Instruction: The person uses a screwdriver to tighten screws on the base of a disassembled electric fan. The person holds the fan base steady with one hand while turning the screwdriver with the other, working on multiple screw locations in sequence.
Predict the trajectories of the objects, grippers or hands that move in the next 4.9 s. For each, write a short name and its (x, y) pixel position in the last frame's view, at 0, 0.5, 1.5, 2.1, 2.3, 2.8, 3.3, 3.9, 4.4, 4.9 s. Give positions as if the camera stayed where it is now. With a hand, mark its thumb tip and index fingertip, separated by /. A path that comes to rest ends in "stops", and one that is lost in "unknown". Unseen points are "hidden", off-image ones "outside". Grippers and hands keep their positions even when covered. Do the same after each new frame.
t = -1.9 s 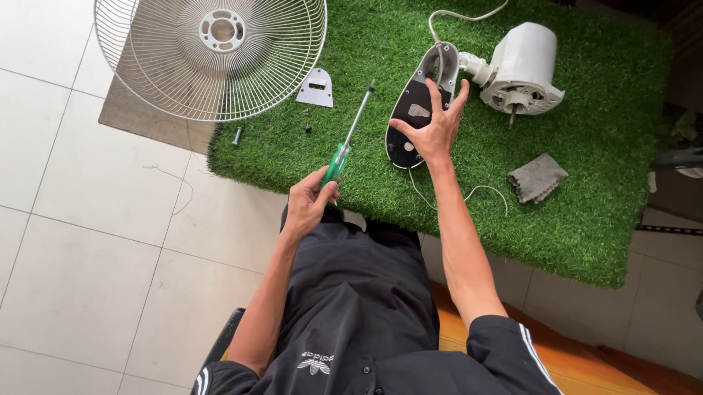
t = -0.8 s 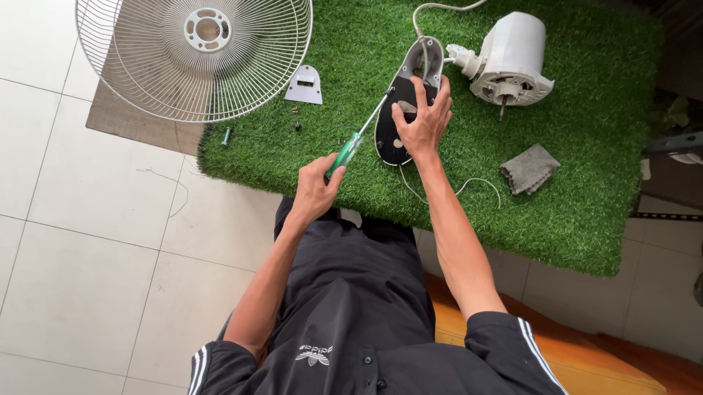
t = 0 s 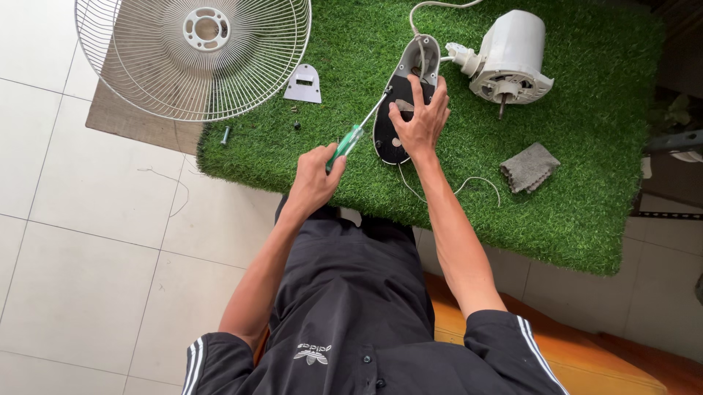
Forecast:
green-handled screwdriver: (355, 134) (363, 114) (363, 102) (361, 103) (364, 104) (358, 102) (365, 103) (363, 99) (366, 101) (367, 105)
left hand: (343, 156)/(337, 156) (359, 125)/(344, 133) (346, 119)/(360, 97) (355, 119)/(366, 101) (355, 120)/(369, 108) (369, 102)/(350, 106) (362, 111)/(364, 96) (371, 96)/(355, 110) (371, 106)/(361, 109) (373, 110)/(364, 104)
right hand: (393, 108)/(411, 77) (391, 106)/(410, 77) (393, 106)/(407, 76) (396, 102)/(405, 77) (396, 103)/(405, 77) (396, 101)/(406, 76) (396, 101)/(407, 76) (396, 102)/(406, 77) (405, 78)/(408, 78) (404, 76)/(410, 79)

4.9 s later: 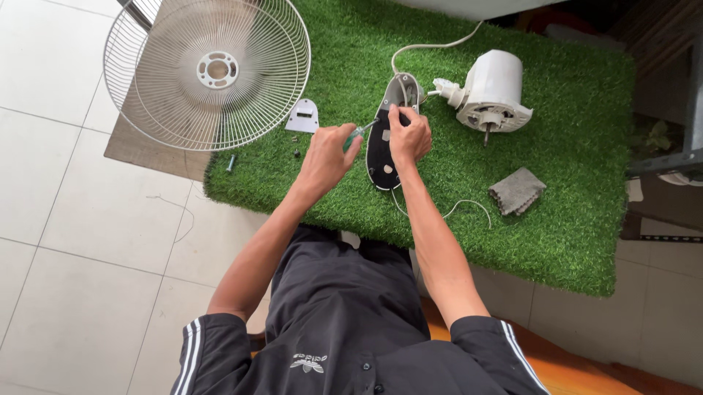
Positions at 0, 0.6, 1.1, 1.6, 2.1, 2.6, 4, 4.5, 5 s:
left hand: (361, 137)/(353, 133) (358, 138)/(353, 127) (352, 143)/(353, 131) (369, 147)/(355, 133) (360, 139)/(359, 127) (366, 133)/(352, 134) (373, 155)/(364, 131) (350, 135)/(349, 118) (357, 138)/(346, 113)
right hand: (392, 108)/(398, 110) (391, 113)/(391, 106) (392, 117)/(392, 107) (393, 118)/(393, 108) (395, 118)/(395, 108) (394, 118)/(392, 109) (391, 125)/(389, 106) stops

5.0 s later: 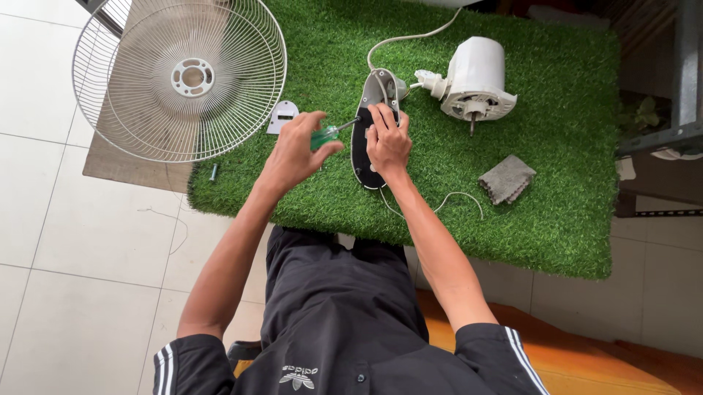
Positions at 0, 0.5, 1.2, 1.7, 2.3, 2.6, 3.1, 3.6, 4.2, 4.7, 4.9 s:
left hand: (336, 144)/(323, 118) (329, 132)/(323, 115) (335, 131)/(334, 122) (325, 138)/(326, 122) (330, 133)/(322, 141) (328, 141)/(330, 126) (338, 131)/(324, 139) (322, 143)/(329, 126) (331, 131)/(326, 131) (337, 136)/(334, 129) (339, 135)/(334, 128)

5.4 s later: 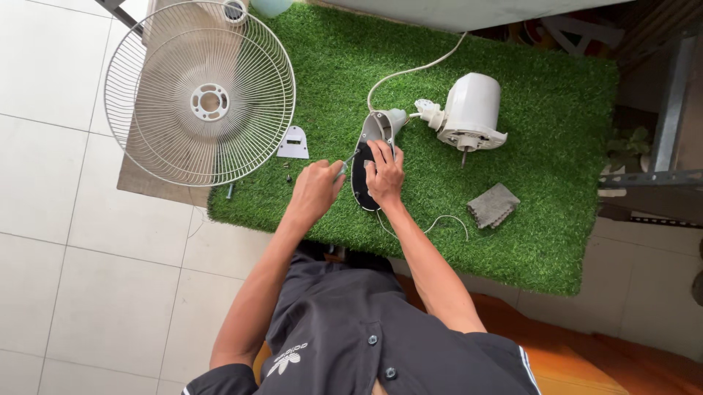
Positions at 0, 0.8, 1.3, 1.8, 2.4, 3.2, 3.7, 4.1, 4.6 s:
green-handled screwdriver: (342, 168) (334, 182) (333, 192) (338, 195) (350, 187) (342, 180) (339, 178) (337, 179) (337, 187)
fan base with black plate: (375, 159) (374, 162) (378, 171) stops
screw with black rubber foot: (358, 151) (353, 158) (358, 172) (363, 178) (365, 173) (363, 176) stops
left hand: (343, 175)/(339, 166) (337, 189)/(329, 185) (334, 198)/(329, 191) (342, 207)/(338, 191) (350, 199)/(352, 184) (346, 186)/(331, 185) (347, 187)/(329, 182) (339, 186)/(328, 185) (351, 194)/(333, 177)
right hand: (370, 161)/(370, 141) (376, 158)/(373, 144) (378, 167)/(376, 152) stops

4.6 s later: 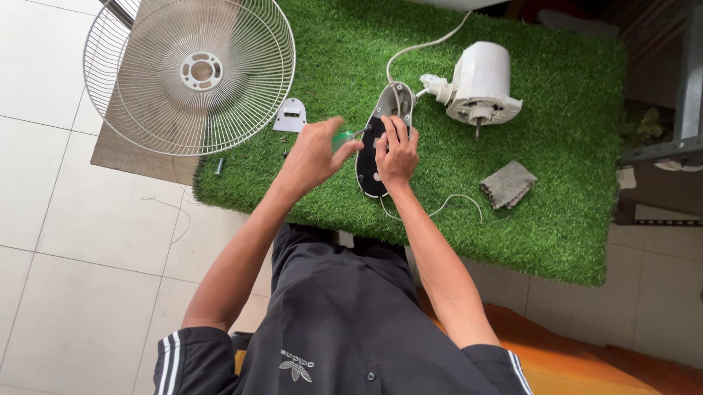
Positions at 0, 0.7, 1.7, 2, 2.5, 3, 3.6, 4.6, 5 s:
left hand: (360, 144)/(340, 128) (348, 142)/(341, 132) (346, 152)/(341, 146) (348, 155)/(343, 137) (345, 140)/(330, 147) (332, 142)/(335, 135) (345, 136)/(323, 142) (358, 145)/(333, 151) (350, 149)/(331, 152)

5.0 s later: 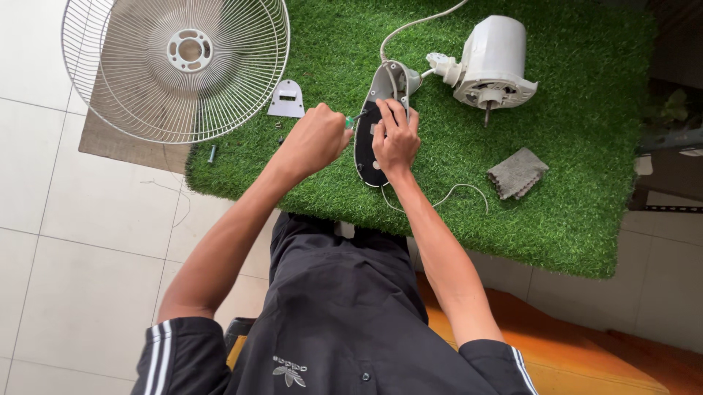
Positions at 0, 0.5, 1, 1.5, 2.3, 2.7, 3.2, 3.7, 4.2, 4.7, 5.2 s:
green-handled screwdriver: (348, 122) (345, 129) (338, 124) (347, 118) (350, 122) (344, 119) (341, 127) (332, 117) (341, 119) (341, 123) (343, 126)
left hand: (351, 135)/(330, 138) (345, 136)/(331, 142) (345, 131)/(320, 138) (347, 135)/(328, 135) (352, 131)/(336, 138) (341, 133)/(329, 128) (334, 137)/(325, 138) (336, 114)/(320, 127) (343, 128)/(324, 133) (338, 134)/(326, 134) (348, 134)/(330, 137)

